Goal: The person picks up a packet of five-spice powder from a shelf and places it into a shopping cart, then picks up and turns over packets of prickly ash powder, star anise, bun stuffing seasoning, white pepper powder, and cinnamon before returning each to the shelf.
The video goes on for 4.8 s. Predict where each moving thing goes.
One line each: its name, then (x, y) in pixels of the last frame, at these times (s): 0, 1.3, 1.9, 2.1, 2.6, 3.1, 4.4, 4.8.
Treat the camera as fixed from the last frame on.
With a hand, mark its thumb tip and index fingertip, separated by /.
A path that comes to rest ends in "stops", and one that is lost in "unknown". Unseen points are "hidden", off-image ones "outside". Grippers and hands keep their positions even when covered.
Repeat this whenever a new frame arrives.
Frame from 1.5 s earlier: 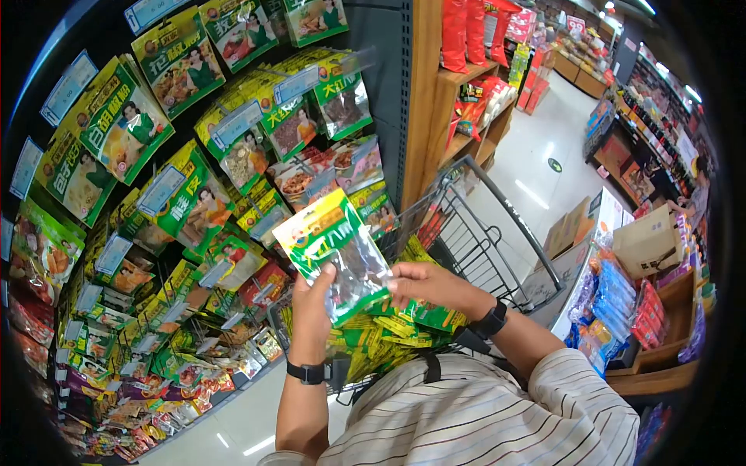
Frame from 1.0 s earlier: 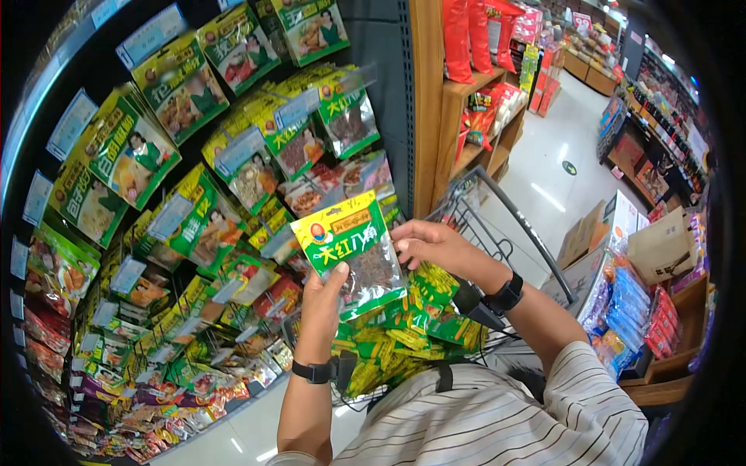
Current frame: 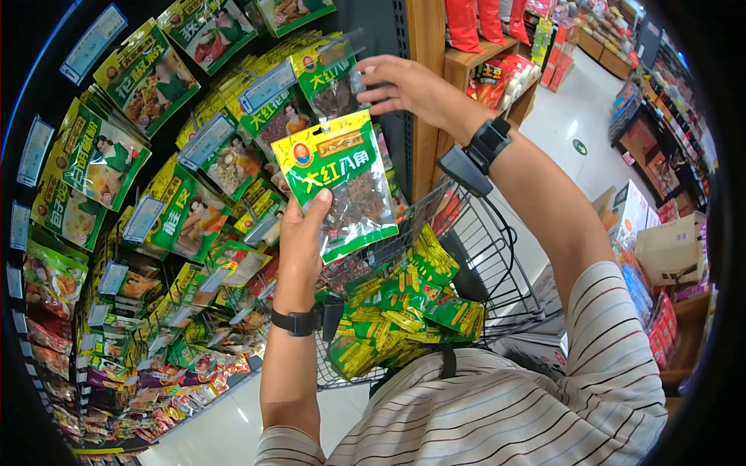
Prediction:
star anise packet: (336, 185) (301, 236) (312, 227) (338, 194) (350, 152) (337, 128) (342, 91) (335, 88)
left hand: (327, 192)/(322, 175) (337, 221)/(377, 213) (334, 217)/(371, 208) (328, 195)/(345, 196) (332, 153)/(340, 150) (323, 134)/(323, 127) (338, 92)/(337, 91) (327, 88)/(320, 90)
right hand: (370, 68)/(358, 71) (364, 330)/(325, 308) (371, 324)/(338, 303) (372, 265)/(356, 219) (372, 110)/(368, 106) (366, 41)/(359, 49) (378, 20)/(368, 16) (380, 36)/(372, 33)

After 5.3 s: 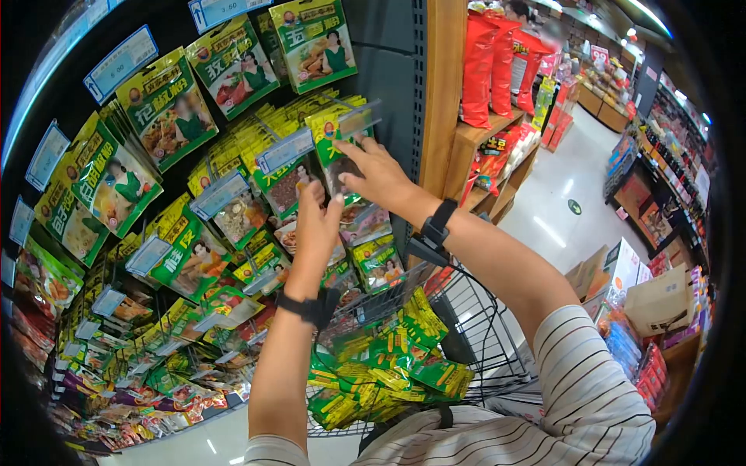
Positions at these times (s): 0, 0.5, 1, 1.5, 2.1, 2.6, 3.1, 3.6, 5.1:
star anise packet: (342, 146) (325, 131) hidden hidden hidden hidden hidden hidden (327, 146)
prickly ash powder packet: hidden hidden hidden hidden hidden hidden (352, 341) (345, 323) (281, 358)
left hand: (340, 196)/(321, 182) (329, 293)/(315, 274) (322, 337)/(313, 318) (293, 376)/(296, 372) (237, 378)/(239, 370) (334, 351)/(335, 346) (339, 357)/(345, 349) (333, 341)/(332, 330) (278, 381)/(278, 364)
right hand: (347, 176)/(340, 138) (325, 148)/(318, 115) (332, 168)/(329, 144) (412, 349)/(408, 337) (427, 386)/(421, 381) (426, 375)/(421, 374) (438, 371)/(434, 373) (420, 368)/(418, 364) (301, 370)/(293, 357)

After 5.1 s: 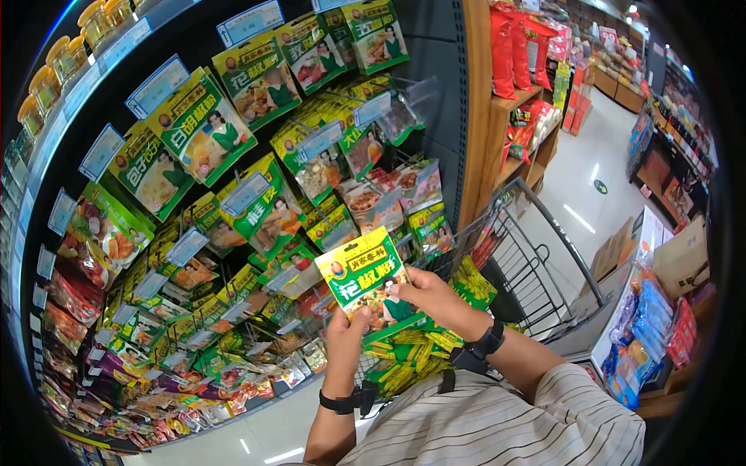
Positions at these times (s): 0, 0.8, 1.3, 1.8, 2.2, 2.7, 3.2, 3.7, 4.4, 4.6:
prickly ash powder packet: (371, 284) (380, 284) (358, 267) (336, 240) (324, 212) (336, 204) (337, 203) (327, 210) (289, 233) (270, 243)
left hand: (367, 309)/(364, 295) (376, 308)/(374, 295) (341, 296)/(345, 292) (315, 269)/(322, 267) (299, 239)/(308, 239) (310, 224)/(317, 225) (309, 227)/(315, 231) (301, 234)/(308, 241) (262, 260)/(271, 266) (244, 269)/(255, 277)
right hand: (393, 288)/(383, 281) (400, 288)/(390, 281) (386, 269)/(375, 263) (369, 238)/(357, 236) (356, 199)/(352, 215) (359, 193)/(354, 204) (368, 189)/(371, 203) (357, 193)/(364, 209) (318, 217)/(327, 230) (295, 235)/(303, 249)

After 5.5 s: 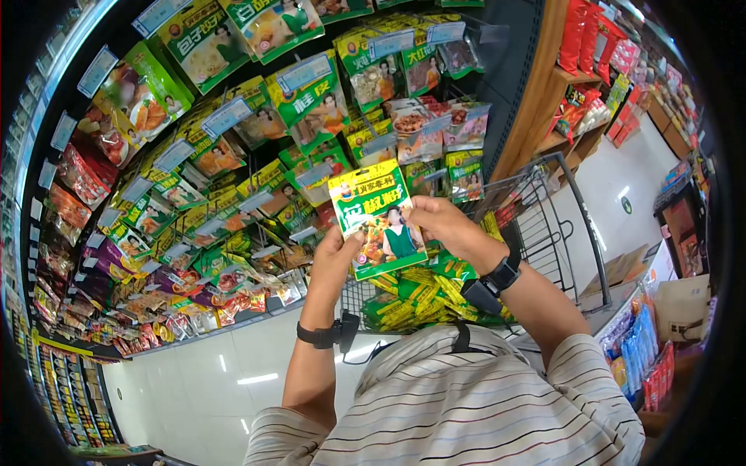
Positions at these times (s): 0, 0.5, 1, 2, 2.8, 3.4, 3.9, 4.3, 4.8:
prickly ash powder packet: (378, 219) (374, 243) (395, 251) (468, 230) (485, 223) (422, 182) (308, 60) (301, 20) (318, 31)
left hand: (361, 231)/(363, 226) (354, 254)/(358, 249) (377, 254)/(380, 252) (445, 271)/(443, 255) (456, 282)/(453, 283) (404, 217)/(399, 191) (279, 80)/(291, 62) (271, 41)/(280, 30) (374, 39)/(405, 46)
right hand: (403, 211)/(396, 217) (396, 243)/(387, 241) (415, 251)/(407, 250) (504, 234)/(490, 234) (527, 240)/(509, 240) (475, 199)/(456, 199) (411, 15)/(402, 19) outside outside

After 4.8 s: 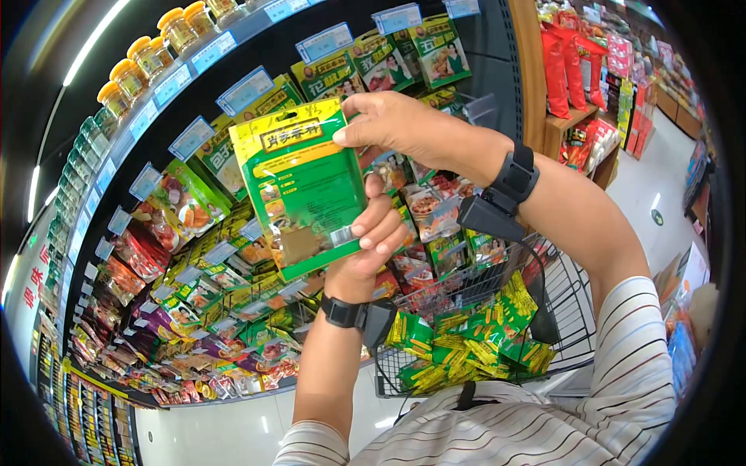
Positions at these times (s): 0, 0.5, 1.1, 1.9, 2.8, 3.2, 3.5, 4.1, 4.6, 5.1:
prickly ash powder packet: (305, 189) (331, 176) (313, 155) (340, 116) (348, 93) (339, 93) hidden hidden hidden hidden
left hand: (348, 183)/(370, 189) (370, 178)/(398, 187) (314, 170)/(337, 172) (308, 130)/(314, 122) (324, 100)/(325, 96) (324, 105)/(320, 101) unknown
right hand: (335, 137)/(332, 133) (373, 122)/(372, 135) (368, 80)/(364, 85) (348, 8)/(341, 10) (350, 30)/(342, 29) (376, 64)/(366, 61) unknown

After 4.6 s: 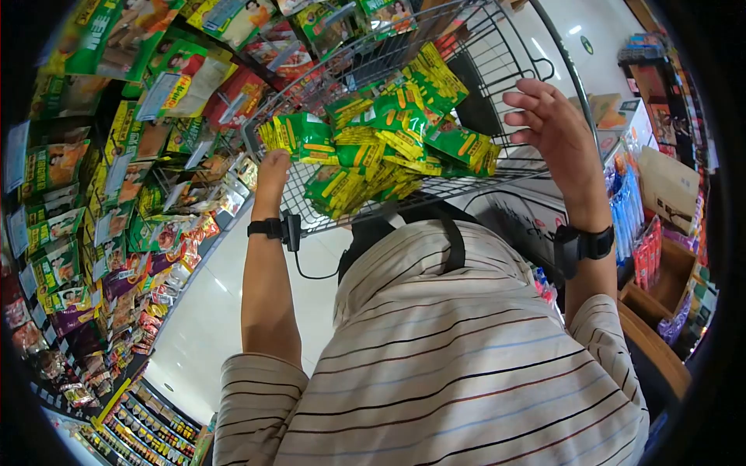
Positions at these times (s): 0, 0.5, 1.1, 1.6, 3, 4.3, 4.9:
cinnamon packet: hidden hidden (336, 178) (332, 178) (312, 191) (289, 132) (321, 111)
left hand: (286, 153)/(289, 153) (361, 167)/(361, 161) (367, 186)/(379, 167) (365, 170)/(366, 168) (190, 159)/(204, 151) (272, 182)/(299, 121) (309, 158)/(312, 112)
right hand: (548, 96)/(519, 86) (483, 115)/(465, 116) (497, 117)/(482, 121) (490, 116)/(476, 121) (356, 150)/(360, 155) (406, 178)/(407, 128) (405, 122)/(377, 80)

